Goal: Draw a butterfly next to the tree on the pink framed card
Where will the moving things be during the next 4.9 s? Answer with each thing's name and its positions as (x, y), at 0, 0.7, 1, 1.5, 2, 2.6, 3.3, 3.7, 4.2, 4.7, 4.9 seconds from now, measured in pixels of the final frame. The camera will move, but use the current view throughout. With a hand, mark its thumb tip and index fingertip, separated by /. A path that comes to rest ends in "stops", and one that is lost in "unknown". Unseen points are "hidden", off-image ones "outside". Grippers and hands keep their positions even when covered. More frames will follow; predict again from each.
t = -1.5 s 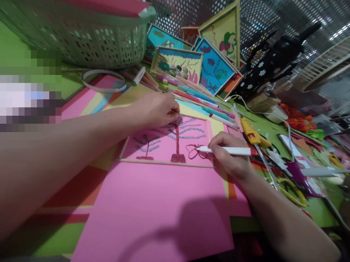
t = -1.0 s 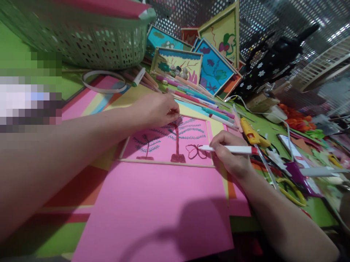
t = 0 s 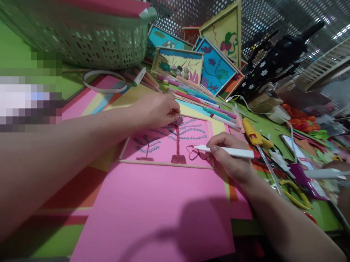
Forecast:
right hand: (205, 147)/(209, 151) (200, 149)/(200, 153) (199, 149)/(200, 153) (201, 149)/(201, 153) (200, 149)/(200, 153) (201, 150)/(201, 153) (201, 148)/(201, 151) (201, 150)/(200, 152) (202, 146)/(204, 152) (201, 149)/(201, 153) (204, 147)/(205, 152)

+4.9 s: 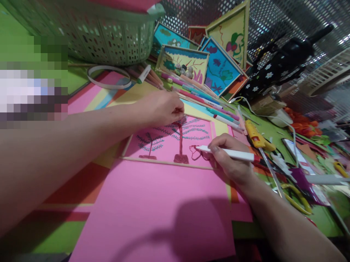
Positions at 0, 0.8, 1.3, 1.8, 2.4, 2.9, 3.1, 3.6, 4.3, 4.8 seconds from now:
white marker with red cap: (227, 153) (226, 152) (228, 152) (228, 152) (228, 152) (231, 151) (231, 151) (231, 151) (231, 151) (234, 151)
right hand: (208, 147)/(209, 153) (207, 147)/(208, 152) (209, 146)/(209, 152) (210, 146)/(210, 152) (210, 144)/(211, 151) (213, 144)/(215, 151) (213, 144)/(215, 151) (214, 144)/(215, 152) (213, 144)/(214, 152) (217, 143)/(217, 152)

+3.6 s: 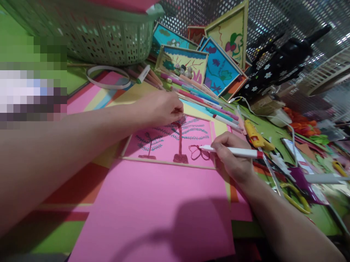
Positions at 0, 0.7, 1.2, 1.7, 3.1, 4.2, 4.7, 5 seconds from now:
white marker with red cap: (230, 151) (229, 150) (233, 151) (233, 151) (226, 155) stops
right hand: (213, 144)/(214, 152) (213, 144)/(213, 152) (216, 143)/(216, 151) (214, 144)/(215, 152) (205, 149)/(206, 155) stops

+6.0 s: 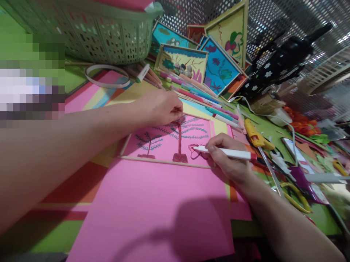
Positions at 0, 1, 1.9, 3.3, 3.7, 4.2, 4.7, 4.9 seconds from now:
right hand: (205, 148)/(205, 153) (205, 147)/(206, 152) (206, 146)/(208, 152) (208, 144)/(210, 151) (211, 143)/(212, 150) stops

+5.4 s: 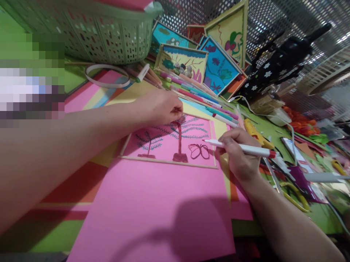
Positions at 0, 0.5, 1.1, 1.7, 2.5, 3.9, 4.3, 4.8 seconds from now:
white marker with red cap: (239, 148) (239, 148) (237, 149) (235, 149) (233, 149) (230, 149) stops
right hand: (221, 139)/(219, 147) (221, 138)/(220, 146) (219, 140)/(218, 148) (217, 140)/(216, 149) (216, 141)/(216, 149) (212, 142)/(214, 149) stops

